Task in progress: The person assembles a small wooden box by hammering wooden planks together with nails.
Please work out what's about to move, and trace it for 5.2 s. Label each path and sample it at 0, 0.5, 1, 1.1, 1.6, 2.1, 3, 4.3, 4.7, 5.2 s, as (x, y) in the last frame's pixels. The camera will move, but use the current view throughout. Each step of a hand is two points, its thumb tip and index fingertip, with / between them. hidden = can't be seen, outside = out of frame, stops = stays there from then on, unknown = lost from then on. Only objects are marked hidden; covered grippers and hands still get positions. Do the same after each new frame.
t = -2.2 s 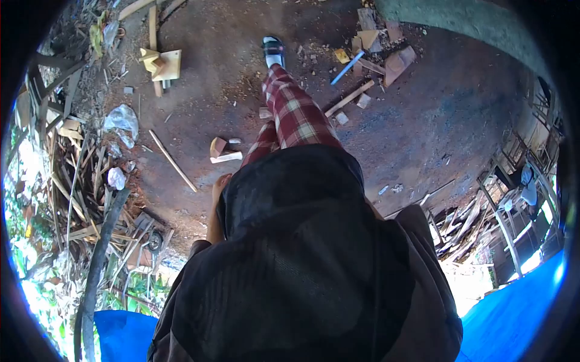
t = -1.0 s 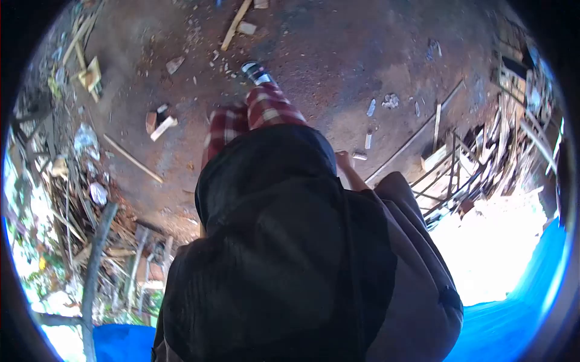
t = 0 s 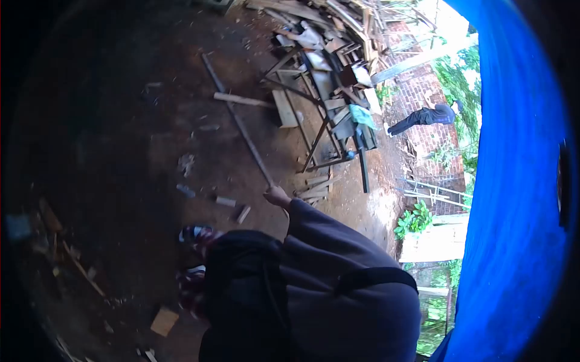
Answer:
green plastic bag: (362, 116) (362, 116) (362, 116) (359, 115) (366, 113) (383, 90) (152, 243) hidden hidden hidden
left hand: (163, 292)/(155, 293) (203, 268)/(193, 269) (252, 226)/(241, 231) (259, 216)/(248, 222) (262, 186)/(251, 191) (290, 148)/(277, 151) (218, 253)/(194, 249) unknown
right hand: (263, 197)/(267, 196) (356, 159)/(352, 160) (374, 118)/(369, 125) (373, 116)/(369, 125) (381, 115)/(378, 112) (395, 88)/(389, 85) (217, 246)/(200, 270) unknown

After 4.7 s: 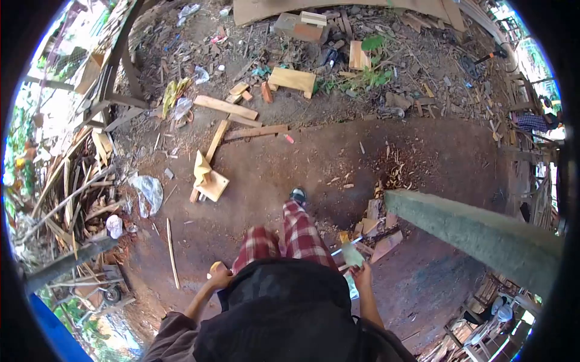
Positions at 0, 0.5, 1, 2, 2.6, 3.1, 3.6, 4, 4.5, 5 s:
green plastic bag: (352, 262) (372, 151) (378, 42) (377, 13) (367, 37) (360, 37) (362, 37) (366, 32) (360, 33) (360, 33)
left hand: (236, 275)/(231, 273) (225, 122)/(217, 126) (247, 47)/(240, 55) outside outside outside outside (287, 6)/(286, 5) (287, 23)/(287, 23) (285, 21)/(284, 21)
right hand: (363, 260)/(361, 265) (381, 136)/(376, 141) (382, 29)/(382, 32) outside/(353, 2) (351, 32)/(354, 34) (349, 36)/(350, 37) (346, 36)/(352, 37) (345, 30)/(348, 32) (335, 31)/(339, 37) (342, 27)/(342, 29)

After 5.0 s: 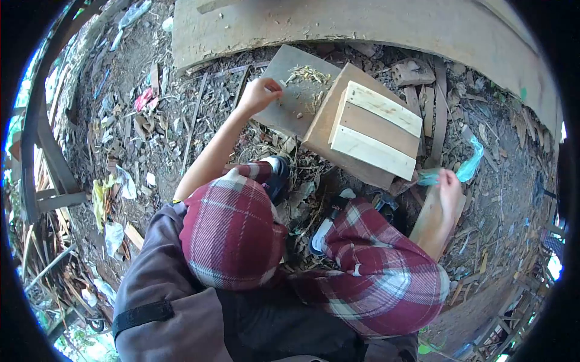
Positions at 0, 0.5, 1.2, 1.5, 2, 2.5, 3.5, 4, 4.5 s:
claw hammer with blue handle: (371, 219) (371, 219) (371, 219) (371, 219) (371, 219) (371, 219) (438, 227) (433, 194) (376, 210)
left hand: (280, 95)/(278, 90) (287, 96)/(284, 95) (323, 90)/(325, 84) (324, 90)/(328, 86) (296, 73)/(299, 64) (276, 16)/(267, 18) (341, 137)/(341, 126) (339, 136)/(345, 128) (340, 138)/(345, 132)
right hand: (443, 169)/(439, 172) (444, 189)/(441, 192) (423, 204)/(423, 207) (418, 203)/(420, 208) (413, 224)/(412, 228) (391, 240)/(389, 241) (432, 234)/(423, 233) (435, 213)/(419, 213) (372, 219)/(359, 219)

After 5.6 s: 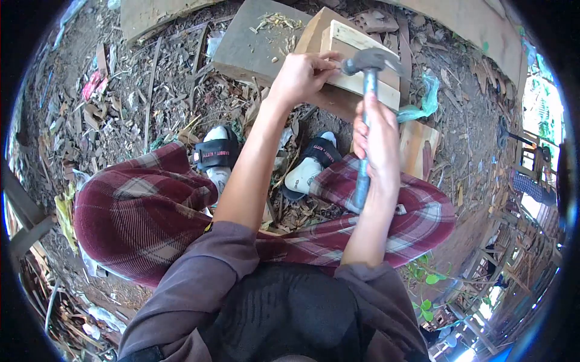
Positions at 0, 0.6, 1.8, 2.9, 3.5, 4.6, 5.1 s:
claw hammer with blue handle: (370, 92) (398, 92) (375, 92) (418, 91) (381, 88) (391, 98) (428, 106)
left hand: (333, 71)/(336, 64) (330, 86)/(334, 68) (336, 82)/(337, 64) (337, 84)/(314, 31) (339, 81)/(316, 28) (339, 84)/(320, 31) (341, 86)/(321, 33)
right hand: (372, 94)/(357, 111) (408, 95)/(383, 110) (380, 92)/(366, 119) (427, 96)/(404, 118) (387, 90)/(374, 117) (396, 100)/(380, 126) (437, 110)/(407, 123)

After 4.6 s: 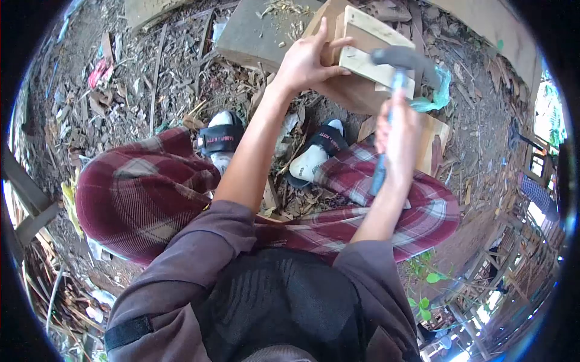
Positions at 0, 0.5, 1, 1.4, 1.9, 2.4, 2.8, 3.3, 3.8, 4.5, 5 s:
claw hammer with blue handle: (398, 87) (438, 97) (386, 84) (386, 77) (418, 81) (385, 73) (399, 75) (480, 142) (486, 148) (452, 250) (402, 165)
striped three-plank wooden panel: (379, 50) (378, 52) (383, 50) (380, 51) (380, 50) (383, 52) (387, 51) (384, 54) (387, 56) (384, 62) (422, 8)
left hand: (345, 71)/(326, 16) (347, 73)/(327, 18) (350, 64)/(331, 11) (343, 67)/(323, 16) (348, 70)/(326, 17) (345, 67)/(325, 13) (348, 67)/(323, 10) (356, 55)/(339, 23) (359, 55)/(330, 5) (353, 85)/(384, 54) (404, 13)/outside
right hand: (403, 89)/(386, 116) (447, 103)/(415, 114) (392, 84)/(376, 107) (393, 81)/(375, 107) (410, 82)/(388, 105) (386, 72)/(377, 99) (398, 78)/(385, 104) (483, 146)/(458, 153) (489, 152)/(464, 157) (452, 247)/(440, 243) (397, 169)/(391, 175)

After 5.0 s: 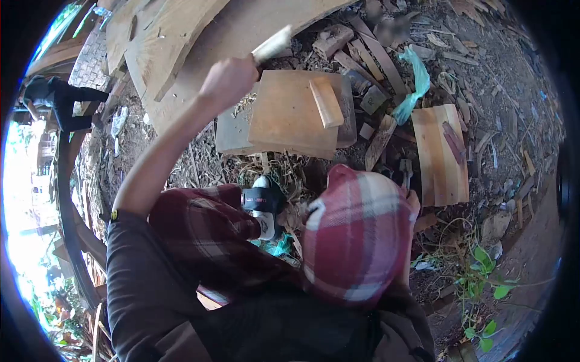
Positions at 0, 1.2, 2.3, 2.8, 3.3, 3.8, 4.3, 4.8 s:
claw hammer with blue handle: (406, 178) hidden (396, 159) (396, 159) (396, 159) hidden hidden hidden
striped three-plank wooden panel: (267, 47) (294, 102) (299, 102) (292, 109) (290, 107) stops
short wooden batten: (326, 101) (326, 90) hidden hidden hidden hidden hidden hidden
left hand: (256, 68)/(245, 69) (308, 116)/(304, 71) (303, 110)/(313, 71) (309, 77)/(304, 77) unknown
right hand: (403, 186)/(406, 194) (331, 124)/(337, 100) (318, 105)/(328, 90) (329, 129)/(325, 104) unknown

